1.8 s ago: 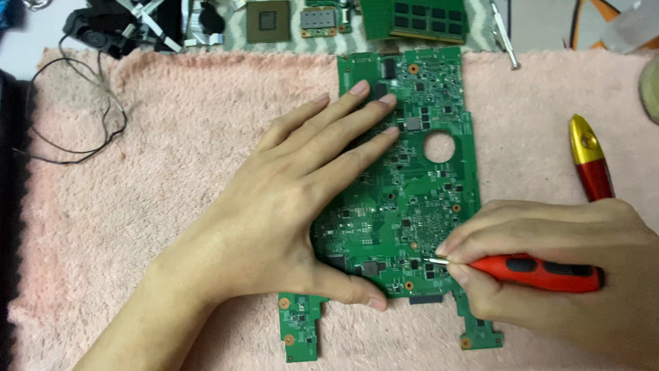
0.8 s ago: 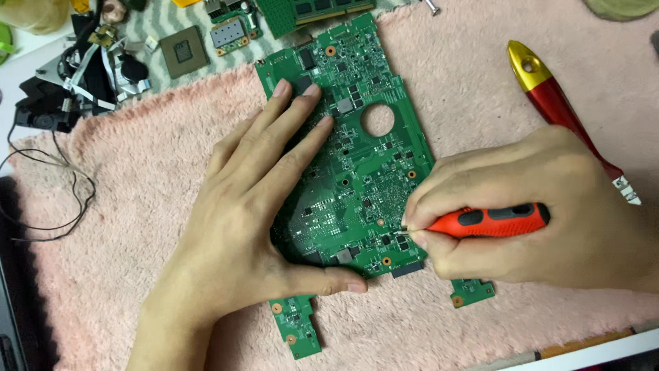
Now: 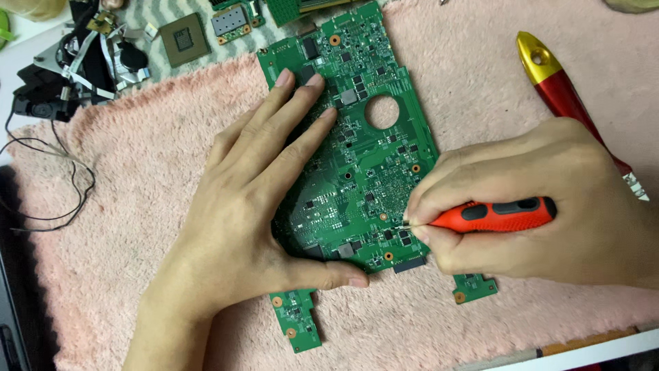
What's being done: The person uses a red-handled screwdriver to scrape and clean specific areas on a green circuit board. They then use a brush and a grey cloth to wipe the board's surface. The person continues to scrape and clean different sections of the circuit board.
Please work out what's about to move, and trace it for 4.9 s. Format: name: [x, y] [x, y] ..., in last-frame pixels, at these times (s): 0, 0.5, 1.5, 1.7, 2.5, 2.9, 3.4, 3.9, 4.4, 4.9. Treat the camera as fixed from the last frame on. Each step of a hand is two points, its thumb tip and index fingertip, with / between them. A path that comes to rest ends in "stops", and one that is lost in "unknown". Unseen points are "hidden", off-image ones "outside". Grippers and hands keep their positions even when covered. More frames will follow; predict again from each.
red-handled screwdriver: [477, 216] [473, 218] [498, 181] outside outside [576, 195] [604, 90] [500, 184] [524, 209] [505, 250]
red and gold paintbrush: [578, 115] [578, 115] [578, 115] [578, 115] outside [592, 65] [508, 99] [488, 79] stops
left hand: [368, 291]/[335, 108] [367, 291]/[332, 110] [368, 290]/[334, 105] [369, 289]/[336, 102] [357, 301]/[322, 123] [358, 302]/[321, 124] [358, 301]/[322, 122] [361, 296]/[324, 121] stops
right hand: [417, 230]/[422, 227] [413, 229]/[418, 225] [437, 211]/[427, 195] [629, 58]/[590, 130] [579, 162]/[554, 129] [463, 194]/[452, 184] [509, 113]/[528, 98] [486, 167]/[459, 180] [462, 239]/[458, 202] [433, 254]/[443, 222]

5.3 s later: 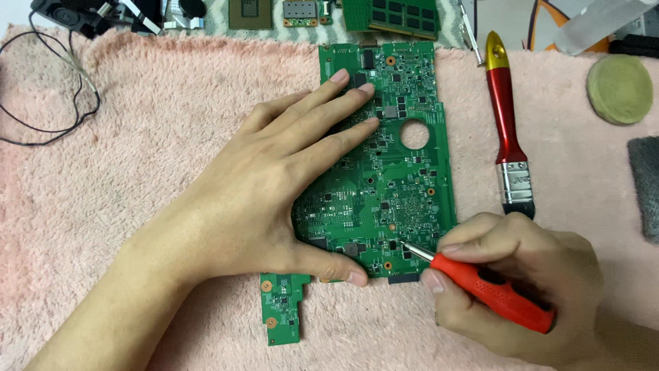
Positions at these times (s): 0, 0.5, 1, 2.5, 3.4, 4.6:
red-handled screwdriver: [479, 283] [487, 281] [494, 269] [476, 289] [497, 266] hidden
red and gold paintbrush: [508, 137] [508, 137] [508, 137] [508, 137] [508, 137] [621, 110]
left hand: [360, 292]/[379, 119] [362, 290]/[378, 118] [362, 287]/[377, 118] [364, 286]/[381, 117] [363, 288]/[384, 112] outside/[278, 357]
right hand: [426, 286]/[452, 259] [433, 269]/[454, 259] [441, 265]/[482, 263] [426, 265]/[452, 260] [437, 258]/[470, 238] [530, 244]/[530, 212]

